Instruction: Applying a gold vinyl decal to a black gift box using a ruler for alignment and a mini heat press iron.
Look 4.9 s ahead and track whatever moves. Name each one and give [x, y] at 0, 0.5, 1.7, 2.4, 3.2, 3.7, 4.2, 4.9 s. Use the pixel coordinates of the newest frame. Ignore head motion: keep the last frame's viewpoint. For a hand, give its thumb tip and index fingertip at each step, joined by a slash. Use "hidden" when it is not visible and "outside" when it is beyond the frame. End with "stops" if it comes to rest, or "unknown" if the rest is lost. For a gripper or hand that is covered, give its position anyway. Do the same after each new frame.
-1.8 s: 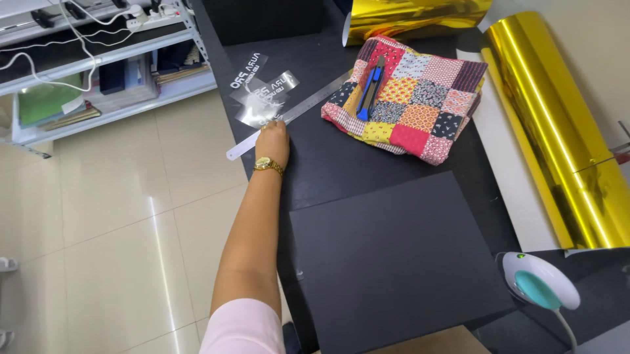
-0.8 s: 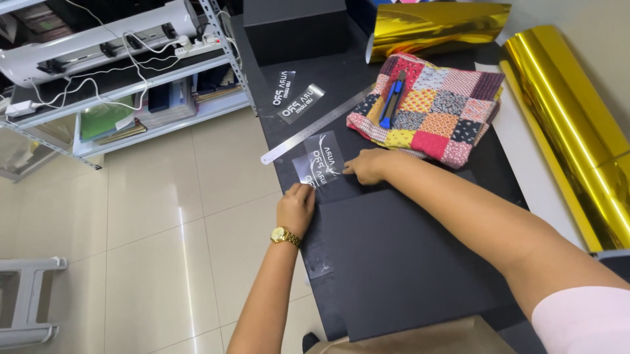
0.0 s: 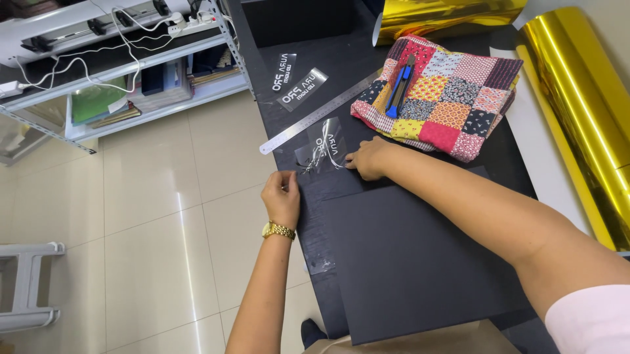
large clear decal with gold AURA PRO logo: [310, 160] [298, 158] [315, 150] [314, 148] [290, 164] [275, 171] [297, 167] [492, 203]
medium clear decal with mirrored silver winged logo: [327, 145] [330, 144] [344, 143] stops
tiny clear decal with a single letter: hidden hidden [339, 127] [336, 126] hidden hidden hidden [383, 151]
left hand: [292, 175]/[292, 177] [271, 163]/[271, 164] [283, 156]/[282, 157] [289, 163]/[290, 165] [265, 181]/[265, 182] [251, 190]/[250, 193] [269, 187]/[268, 189] [393, 296]/[349, 262]
right hand: [367, 171]/[349, 167] [364, 166]/[349, 166] [341, 114]/[338, 117] [336, 118]/[342, 121] [374, 138]/[382, 128] [380, 155]/[379, 156] [356, 130]/[348, 131] [563, 228]/[566, 213]

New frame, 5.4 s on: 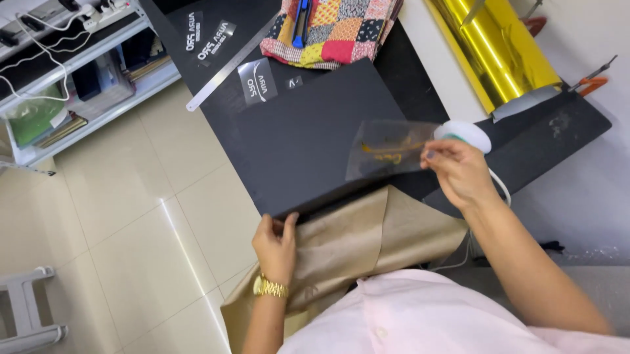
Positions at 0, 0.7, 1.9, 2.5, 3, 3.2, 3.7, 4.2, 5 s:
large clear decal with gold AURA PRO logo: [392, 149] [362, 114] [312, 128] [328, 109] [312, 125] [313, 126] [313, 130] stops
black gift box: [323, 140] [322, 133] [321, 146] [316, 135] [303, 130] stops
left hand: [295, 215]/[283, 229] [301, 221]/[293, 225] [265, 154]/[245, 151] [257, 154]/[243, 156] [263, 159]/[238, 168] [273, 162]/[239, 172] [281, 167]/[239, 175] stops
right hand: [426, 156]/[429, 143] [410, 115]/[410, 102] [354, 110]/[350, 102] [369, 94]/[371, 82] [360, 112]/[357, 100] [362, 118]/[358, 101] [361, 119]/[364, 105] [359, 122]/[367, 108] [357, 122]/[368, 118]

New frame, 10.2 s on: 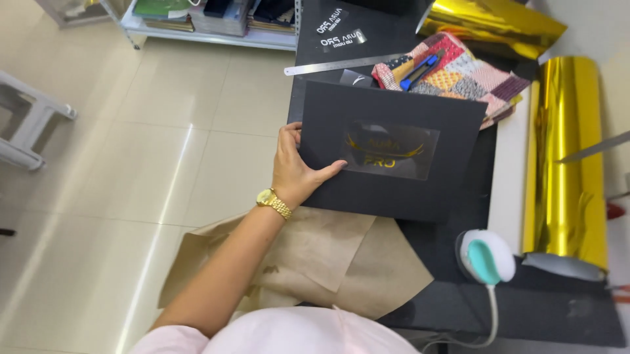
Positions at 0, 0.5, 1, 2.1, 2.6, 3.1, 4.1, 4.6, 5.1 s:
large clear decal with gold AURA PRO logo: [387, 150] [387, 150] [384, 146] [382, 137] [382, 141] [384, 142] [385, 145] [384, 144] [383, 137]
black gift box: [387, 150] [384, 151] [381, 149] [382, 139] stops
left hand: [343, 164]/[300, 144] [341, 165]/[300, 145] [340, 162]/[301, 137] [342, 152]/[302, 132] [341, 155]/[300, 135] [341, 156]/[302, 134] [342, 160]/[301, 138] [341, 159]/[302, 137] [341, 151]/[303, 129]

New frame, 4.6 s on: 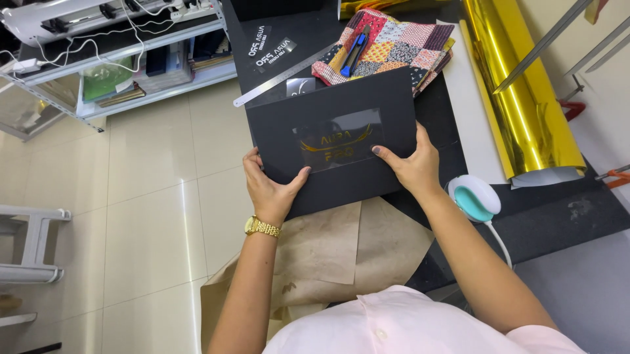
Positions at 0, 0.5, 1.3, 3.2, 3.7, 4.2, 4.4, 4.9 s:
large clear decal with gold AURA PRO logo: [338, 142] [335, 136] [328, 115] [336, 133] [338, 137] stops
black gift box: [335, 144] [333, 140] [331, 125] [333, 141] [335, 144] stops
left hand: [306, 170]/[263, 166] [304, 163]/[262, 158] [302, 139]/[264, 136] [305, 162]/[263, 154] [305, 175]/[266, 168] stops
right hand: [372, 146]/[408, 117] [374, 140]/[412, 109] [373, 119]/[398, 89] unknown

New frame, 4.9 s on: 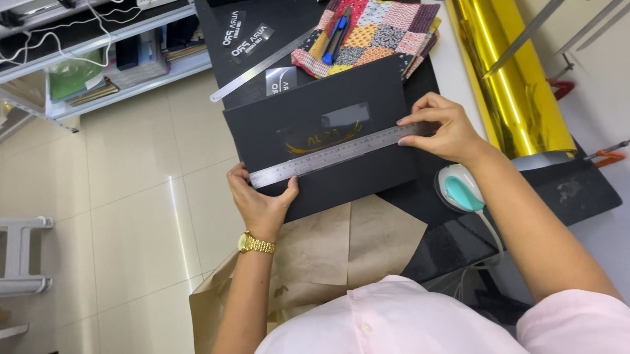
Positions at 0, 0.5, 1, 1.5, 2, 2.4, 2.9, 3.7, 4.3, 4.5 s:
steel ruler: [340, 154] [341, 151] [343, 151] [344, 150] [346, 150] [345, 149] [346, 149] [369, 93] [406, 71] [410, 59]
right hand: [399, 139]/[400, 122] [414, 132]/[411, 109] [420, 129]/[416, 108] [419, 128]/[417, 108] [419, 128]/[416, 108] [418, 127]/[416, 107] [418, 127]/[415, 108] [441, 115]/[432, 108] [449, 106]/[445, 102] [455, 105]/[445, 101]

